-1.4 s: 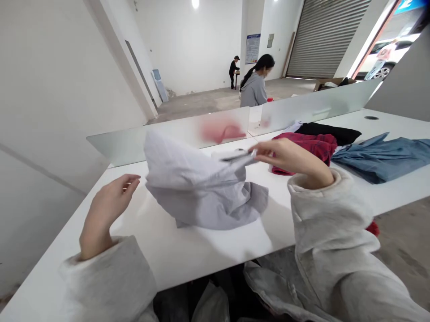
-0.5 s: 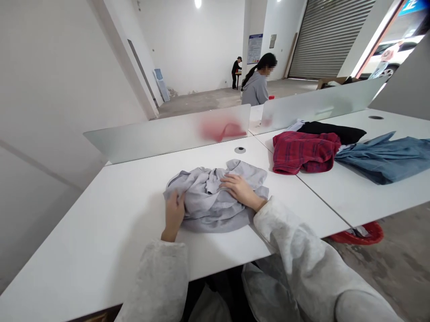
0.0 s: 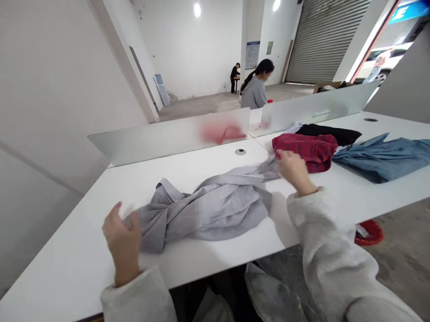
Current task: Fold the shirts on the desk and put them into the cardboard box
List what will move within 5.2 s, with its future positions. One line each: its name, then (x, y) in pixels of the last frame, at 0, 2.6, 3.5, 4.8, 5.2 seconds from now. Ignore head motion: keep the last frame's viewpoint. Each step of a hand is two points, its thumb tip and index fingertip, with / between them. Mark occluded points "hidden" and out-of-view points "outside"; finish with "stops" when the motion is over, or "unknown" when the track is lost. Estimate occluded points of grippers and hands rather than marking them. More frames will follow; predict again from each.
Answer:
light gray button-up shirt: (208, 207) (233, 189) (244, 203) (189, 148) (192, 191)
left hand: (136, 212)/(124, 201) (150, 228)/(155, 221) (124, 242)/(121, 252) unknown

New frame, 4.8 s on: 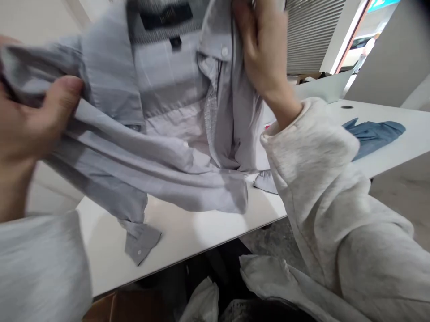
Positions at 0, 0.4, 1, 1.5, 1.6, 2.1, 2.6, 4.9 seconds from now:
light gray button-up shirt: (171, 143) (180, 181) (209, 216) (206, 208) (206, 207) (205, 203) (207, 205) (199, 206)
right hand: outside (206, 76)/(210, 65) (204, 178)/(206, 170) (199, 168)/(201, 161) (198, 167)/(201, 160) (205, 159)/(202, 154) (254, 178)/(256, 168) (326, 191)/(340, 194)

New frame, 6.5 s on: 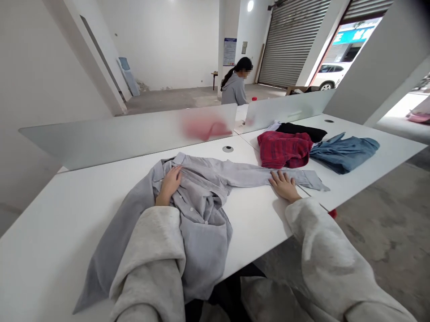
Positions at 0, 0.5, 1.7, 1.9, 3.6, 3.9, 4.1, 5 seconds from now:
light gray button-up shirt: (191, 213) (190, 211) (196, 218) (194, 217) (191, 213) (189, 221) (181, 222) (187, 209)
left hand: (182, 174)/(185, 168) (175, 192)/(178, 182) (186, 275)/(176, 256) (176, 272)/(168, 260) unknown
right hand: (271, 180)/(272, 173) (272, 178)/(269, 177) (252, 293)/(231, 286) (253, 298)/(229, 294) (162, 193)/(164, 177) (164, 193)/(165, 177) (164, 190)/(164, 177) (231, 192)/(229, 196)

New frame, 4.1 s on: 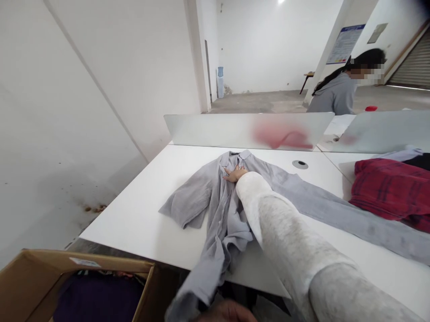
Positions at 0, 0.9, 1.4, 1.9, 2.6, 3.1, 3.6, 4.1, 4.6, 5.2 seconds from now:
light gray button-up shirt: (227, 210) (238, 201) (240, 202) (244, 220) (246, 214) (246, 215) (250, 216) (251, 223) stops
right hand: (222, 178)/(225, 167) (288, 209)/(284, 212) (277, 197)/(272, 186) (287, 196)/(276, 186) (294, 205)/(281, 194) (302, 211)/(290, 206) (296, 291)/(284, 279) outside (344, 321)/(332, 288) outside/(359, 293)

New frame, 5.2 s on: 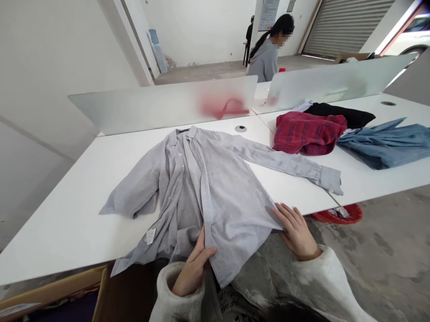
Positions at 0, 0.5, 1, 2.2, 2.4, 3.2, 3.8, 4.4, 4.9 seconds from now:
left hand: (213, 241)/(209, 220) (109, 226)/(108, 211) (113, 209)/(112, 210) (123, 213)/(130, 190) (123, 219)/(131, 201) (55, 221)/(45, 230) (25, 280)/(5, 286) (104, 224)/(102, 220) (180, 163)/(173, 155)
right hand: (284, 226)/(276, 208) (297, 232)/(287, 210) (186, 191)/(178, 186) (183, 187)/(176, 181) (183, 186)/(176, 181) (184, 186)/(176, 181) (184, 186)/(176, 181) (184, 182)/(177, 175) (201, 160)/(202, 150)

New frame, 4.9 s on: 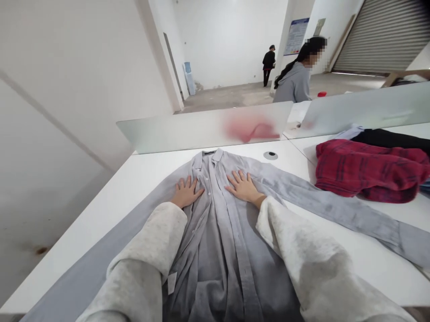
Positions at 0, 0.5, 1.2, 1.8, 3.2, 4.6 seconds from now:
light gray button-up shirt: (215, 224) (216, 214) (223, 215) (223, 223) (219, 224) (220, 220)
left hand: (204, 190)/(196, 179) (204, 175)/(196, 165) (127, 288)/(119, 274) (184, 300)/(190, 304) outside (244, 304)/(240, 293)
right hand: (226, 189)/(227, 177) (222, 177)/(226, 168) (224, 176)/(226, 167) (209, 194)/(200, 194) (215, 199)/(212, 208) (220, 188)/(219, 179)

